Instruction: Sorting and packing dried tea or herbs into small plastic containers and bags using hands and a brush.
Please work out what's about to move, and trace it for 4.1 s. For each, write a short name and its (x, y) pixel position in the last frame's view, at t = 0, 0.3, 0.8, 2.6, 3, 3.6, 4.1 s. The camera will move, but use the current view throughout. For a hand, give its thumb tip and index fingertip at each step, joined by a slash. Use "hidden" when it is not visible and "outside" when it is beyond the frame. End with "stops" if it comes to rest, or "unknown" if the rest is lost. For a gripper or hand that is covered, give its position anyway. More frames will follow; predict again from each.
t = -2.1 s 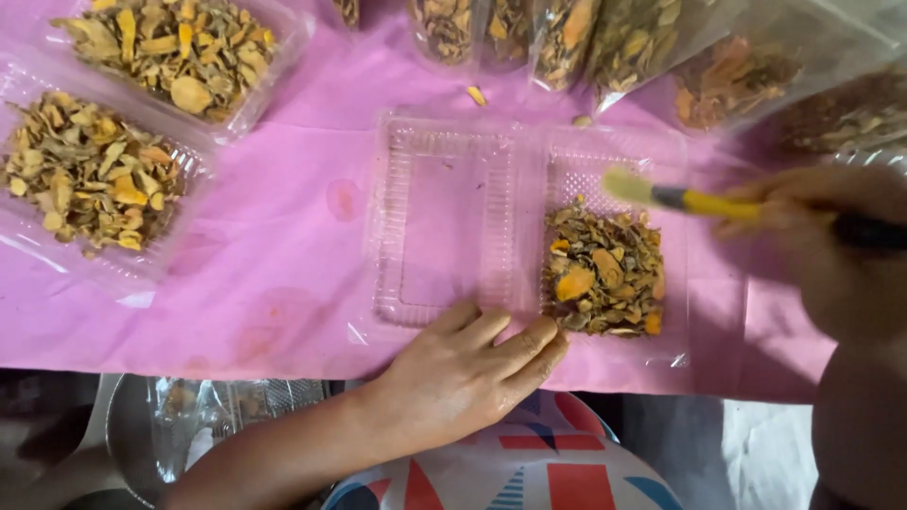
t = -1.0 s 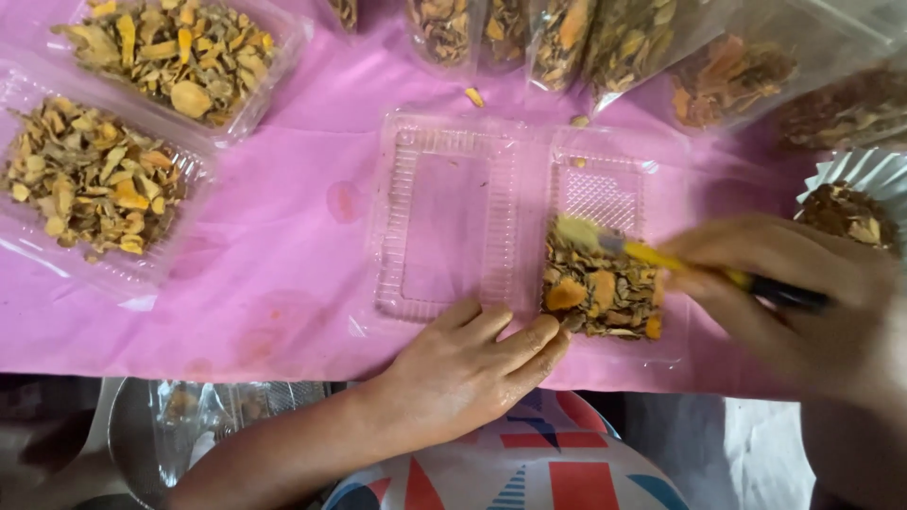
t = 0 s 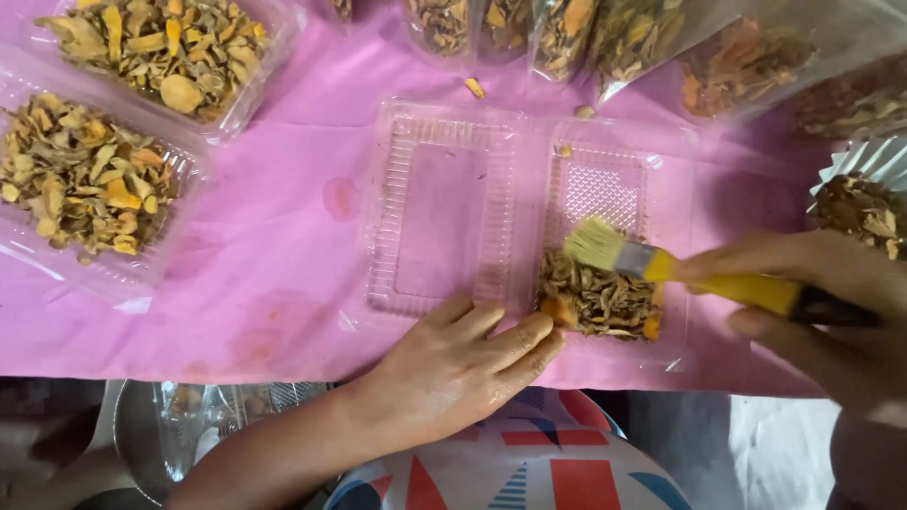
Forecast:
yellow-handled paintbrush: (709, 279) (752, 234) (714, 136) (791, 282) (806, 288) (811, 294) (764, 283)
small heap of dried herb slices: (601, 293) (602, 289) (613, 309) stops
left hand: (531, 356)/(560, 332) (528, 355)/(561, 333) (524, 351)/(559, 331) (514, 352)/(557, 320) (574, 288)/(594, 296) (592, 250)/(601, 263) (604, 239)/(603, 246)
right hand: (740, 307)/(688, 259) (785, 222)/(805, 185) (771, 98)/(765, 65) (859, 295)/(840, 275) outside/(840, 278) outside/(862, 300) (886, 304)/(841, 303)

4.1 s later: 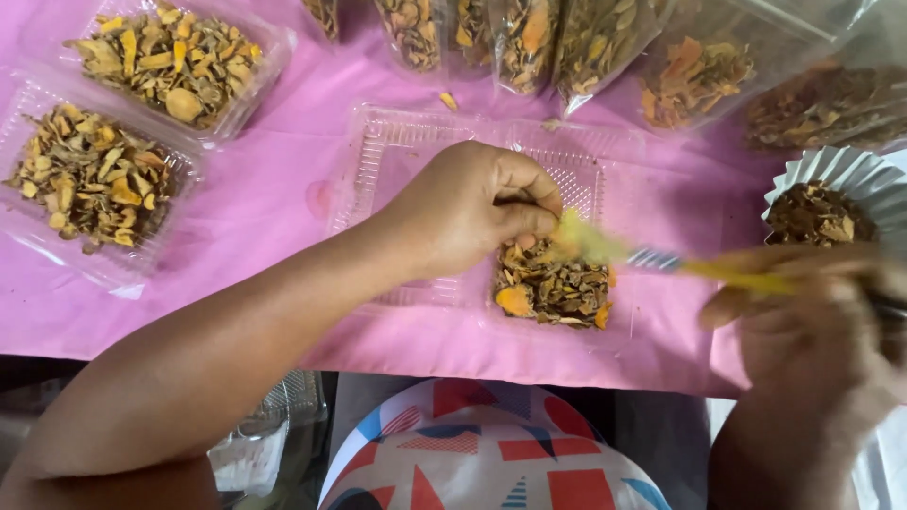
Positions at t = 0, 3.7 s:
yellow-handled paintbrush: (716, 271) (796, 272)
left hand: (560, 226)/(557, 231) (547, 249)/(540, 232)
right hand: (822, 285)/(785, 287) (906, 326)/(835, 292)

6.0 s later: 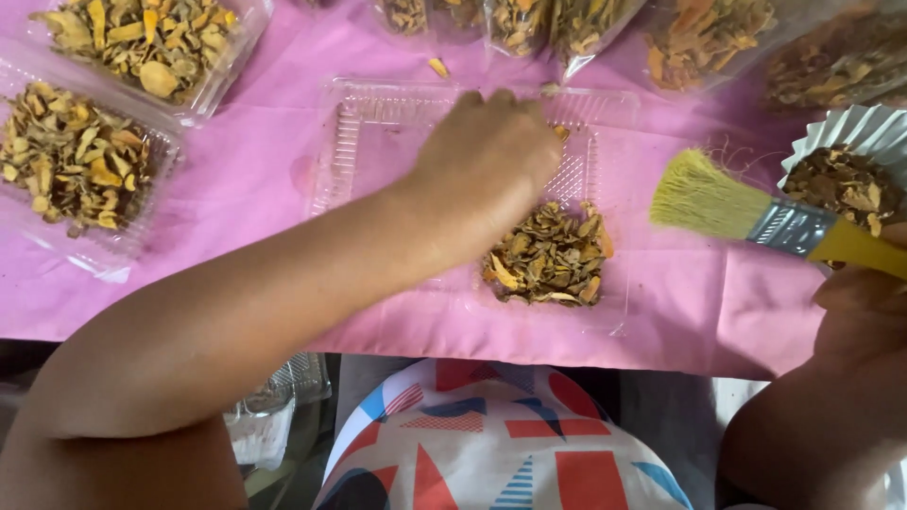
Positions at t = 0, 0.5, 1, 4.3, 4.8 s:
yellow-handled paintbrush: hidden (820, 252) (801, 261) hidden hidden
left hand: (496, 175)/(510, 193) (533, 284)/(548, 294) (510, 229)/(584, 225) (529, 250)/(576, 216) (529, 259)/(573, 258)

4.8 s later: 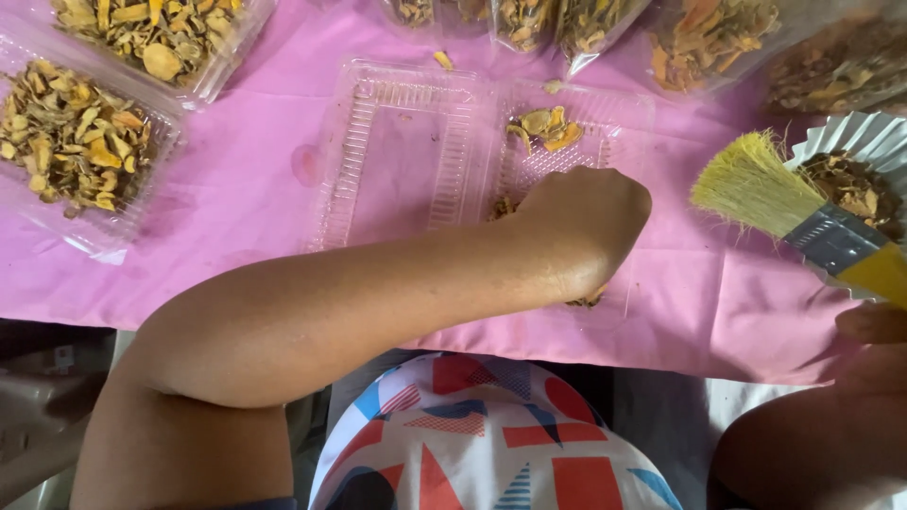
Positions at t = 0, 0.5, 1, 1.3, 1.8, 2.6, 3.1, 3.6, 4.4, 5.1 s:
yellow-handled paintbrush: hidden (828, 271) (725, 292) (746, 240) (744, 255) (802, 249) (783, 254) (778, 255) (713, 304) (727, 286)
long orange dried herb slice: hidden hidden (574, 198) (599, 183) (583, 160) (568, 141) stops
left hand: (538, 261)/(582, 262) (570, 207)/(587, 216) (570, 224)/(576, 205) (585, 205)/(584, 185) (571, 163)/(573, 160) (539, 217)/(543, 235) (543, 236)/(560, 215) (530, 256)/(550, 263) (552, 228)/(586, 192) (542, 220)/(562, 171)

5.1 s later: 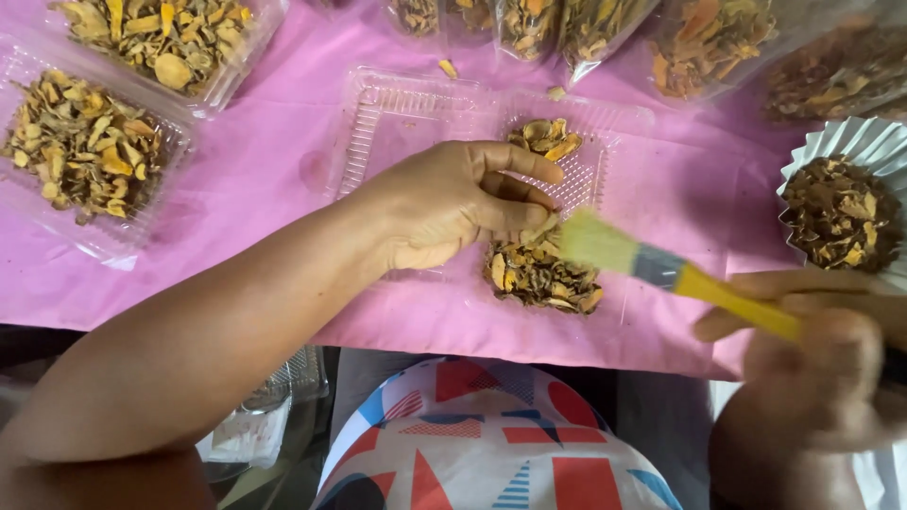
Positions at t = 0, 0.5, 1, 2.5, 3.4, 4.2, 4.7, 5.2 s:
yellow-handled paintbrush: (716, 293) (784, 257) (737, 233) (726, 308) (758, 264) (809, 269) (792, 260) (802, 284)
left hand: (536, 229)/(555, 181) (573, 130)/(591, 96) (585, 161)/(574, 188) (581, 218)/(596, 215) (577, 211)/(575, 195) (565, 188)/(566, 225) (567, 242)/(563, 265) (579, 216)/(594, 209)
right hand: (824, 283)/(784, 335) (895, 271)/(864, 275) (816, 234)/(783, 241) (841, 309)/(781, 340) (851, 302)/(807, 295) outside/(851, 278) (874, 275)/(819, 270) (896, 310)/(842, 289)

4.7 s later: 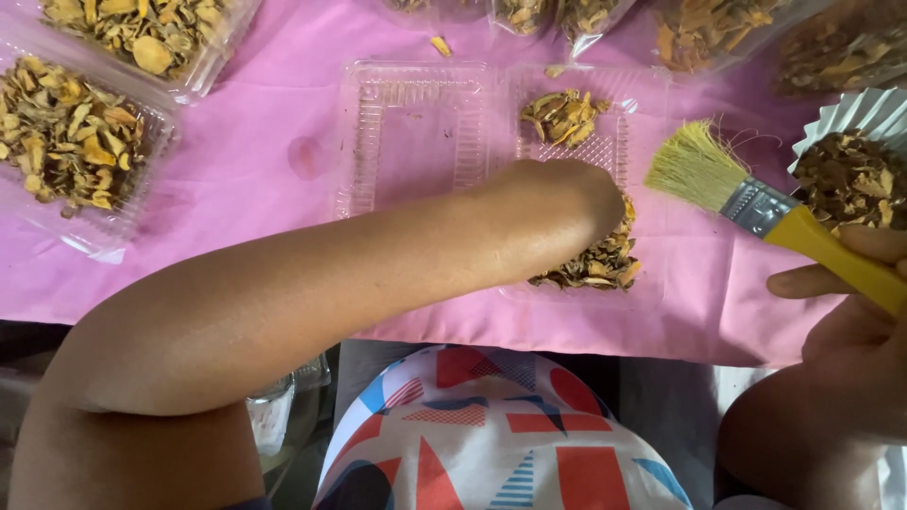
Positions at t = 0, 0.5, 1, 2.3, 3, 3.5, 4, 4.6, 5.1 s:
yellow-handled paintbrush: (815, 238) (825, 263) (814, 228) (822, 241) (816, 240) (817, 237) (819, 238) (754, 290) (764, 292)
left hand: (575, 223)/(571, 248) (588, 196)/(604, 187) (600, 189)/(611, 168) (573, 234)/(566, 257) (553, 250)/(565, 256) (585, 221)/(574, 255) (583, 232)/(577, 260) (591, 214)/(609, 209) (604, 197)/(614, 180)
right hand: (905, 252)/(843, 248) outside/(869, 268) outside/(858, 253) outside/(858, 253) outside/(870, 263) outside/(853, 261) outside/(871, 259) (905, 309)/(836, 314) outside/(874, 315)

